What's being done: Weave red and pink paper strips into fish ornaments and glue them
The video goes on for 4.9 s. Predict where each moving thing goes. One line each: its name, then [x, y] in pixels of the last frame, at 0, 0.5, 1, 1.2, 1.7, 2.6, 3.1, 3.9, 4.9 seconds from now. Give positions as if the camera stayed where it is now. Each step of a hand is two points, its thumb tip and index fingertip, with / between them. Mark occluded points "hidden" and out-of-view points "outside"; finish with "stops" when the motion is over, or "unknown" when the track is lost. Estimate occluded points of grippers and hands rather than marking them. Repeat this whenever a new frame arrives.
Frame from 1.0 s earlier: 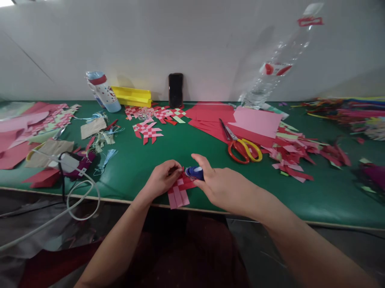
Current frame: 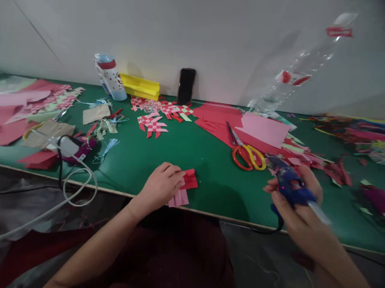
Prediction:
blue hot glue gun: [244, 178] [277, 191] [272, 194] [272, 194] [272, 194] [272, 194] [272, 194] [272, 194] [274, 196]
left hand: [183, 180]/[187, 174] [189, 198]/[187, 175] [176, 212]/[179, 181] [176, 208]/[179, 181] [176, 206]/[179, 181] [175, 207]/[178, 181] [178, 208]/[178, 185] [178, 198]/[185, 185] [176, 196]/[184, 186]

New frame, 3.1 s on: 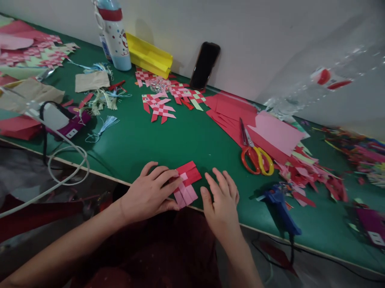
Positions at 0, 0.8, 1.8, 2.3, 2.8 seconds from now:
blue hot glue gun: [280, 204] [280, 204] [281, 206] [280, 202] [254, 206]
left hand: [181, 206]/[183, 180] [181, 193]/[190, 181] [179, 192]/[189, 182] [178, 193]/[188, 183] [181, 194]/[189, 185]
right hand: [205, 187]/[206, 174] [204, 187]/[201, 186] [275, 209]/[285, 200] [278, 206]/[287, 195] [250, 217]/[246, 209]

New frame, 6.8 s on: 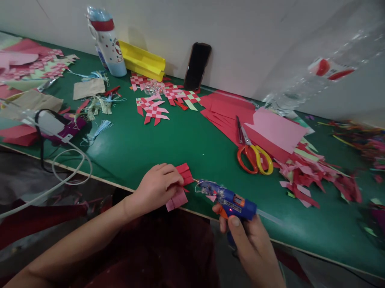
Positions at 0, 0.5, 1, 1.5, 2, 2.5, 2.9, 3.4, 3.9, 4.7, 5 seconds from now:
blue hot glue gun: [232, 203] [219, 201] [219, 202] [218, 205] [215, 203] [270, 190] [261, 194] [264, 200] stops
left hand: [176, 183]/[180, 186] [176, 183]/[178, 186] [176, 184]/[176, 187] [177, 184]/[176, 187] [180, 185]/[178, 186] [181, 183]/[181, 180] [165, 205]/[174, 191] [167, 218]/[179, 194] stops
right hand: [229, 215]/[221, 207] [216, 211]/[211, 194] [215, 212]/[211, 191] [215, 213]/[212, 192] [213, 209]/[210, 189] [256, 196]/[270, 174] [254, 199]/[256, 183] [189, 181]/[192, 181] [190, 179]/[192, 180] [204, 175]/[204, 161] [210, 185]/[209, 175]

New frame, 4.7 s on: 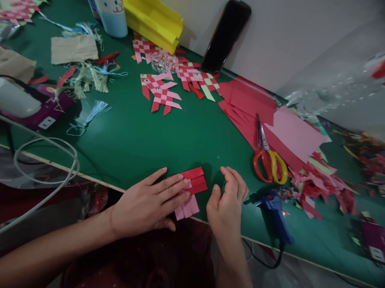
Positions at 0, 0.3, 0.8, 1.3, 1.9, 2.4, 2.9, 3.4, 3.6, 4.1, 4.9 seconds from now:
red and pink woven paper piece: [188, 190] [188, 191] [186, 194] [183, 199] [181, 200] [180, 196] [180, 193] [178, 193] [178, 196] [178, 199] [190, 236]
left hand: [178, 228]/[189, 196] [176, 230]/[190, 197] [172, 214]/[186, 187] [168, 207]/[181, 194] [166, 207]/[178, 196] [171, 219]/[180, 200] [166, 213]/[177, 200] [166, 207]/[177, 205] [166, 207]/[177, 205] [167, 210]/[179, 210] [188, 234]/[186, 223]
right hand: [220, 185]/[222, 168] [226, 196]/[224, 184] [215, 225]/[208, 214] [230, 253]/[225, 247] [208, 244]/[200, 235] [210, 254]/[201, 243] [185, 226]/[184, 204] [182, 220]/[181, 196] [180, 213]/[174, 191] [210, 196]/[206, 176] [197, 247]/[192, 245]

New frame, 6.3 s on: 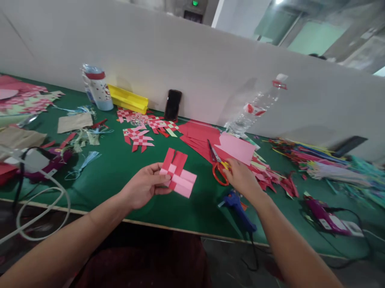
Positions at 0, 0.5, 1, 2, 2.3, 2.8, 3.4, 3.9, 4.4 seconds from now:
red and pink woven paper piece: [177, 174] [169, 154] [159, 148] [153, 142] [153, 141] [155, 145] [159, 157] [155, 145] [151, 141]
scissors with red and yellow handles: [218, 165] [225, 164] [215, 165] [188, 169] [183, 171] [181, 173] [184, 169] [187, 167] [182, 173]
left hand: [173, 176]/[171, 168] [168, 157]/[166, 153] [160, 150]/[160, 148] [150, 138]/[152, 140] [151, 139]/[153, 139] [152, 142]/[154, 146] [157, 155]/[154, 156] [153, 144]/[150, 144] [150, 139]/[150, 138]
right hand: [225, 170]/[223, 162] [227, 169]/[230, 157] unknown

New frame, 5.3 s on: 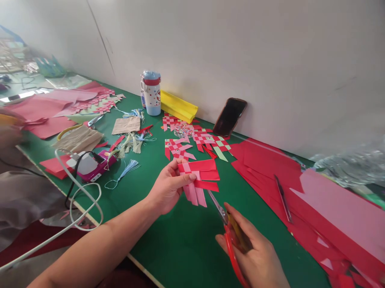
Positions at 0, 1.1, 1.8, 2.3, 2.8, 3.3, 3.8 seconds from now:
red and pink woven paper piece: [197, 179] [200, 182] [201, 182] [203, 184] stops
left hand: [196, 174]/[186, 166] [201, 178]/[189, 170] [200, 179]/[187, 173] [201, 181]/[189, 175] stops

